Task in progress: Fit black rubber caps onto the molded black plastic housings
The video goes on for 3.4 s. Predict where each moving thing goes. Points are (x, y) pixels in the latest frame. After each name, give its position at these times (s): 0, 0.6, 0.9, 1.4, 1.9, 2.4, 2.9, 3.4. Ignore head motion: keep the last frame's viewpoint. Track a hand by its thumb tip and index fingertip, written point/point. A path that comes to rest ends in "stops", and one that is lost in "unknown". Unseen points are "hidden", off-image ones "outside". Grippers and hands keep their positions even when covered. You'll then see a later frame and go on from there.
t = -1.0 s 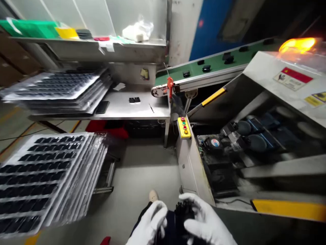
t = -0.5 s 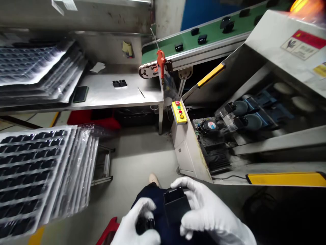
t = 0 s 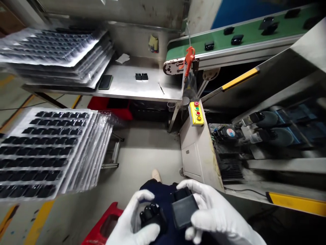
black plastic housing: (152, 217) (148, 216) (149, 215) (151, 215) (149, 214) (151, 213) (151, 212) (134, 201)
black plastic housing: (184, 208) (176, 211) (177, 210) (179, 209) (178, 209) (180, 208) (181, 208) (165, 198)
left hand: (159, 220)/(151, 201) (151, 243)/(157, 198) (152, 241)/(159, 198) (156, 244)/(162, 200) (154, 238)/(161, 199) (158, 237)/(164, 200) (157, 235)/(162, 199) (138, 224)/(146, 188)
right hand: (189, 229)/(177, 189) (178, 240)/(171, 194) outside/(171, 193) (181, 237)/(172, 195) (179, 242)/(171, 195) (180, 241)/(173, 195) (180, 240)/(173, 194) (164, 221)/(160, 185)

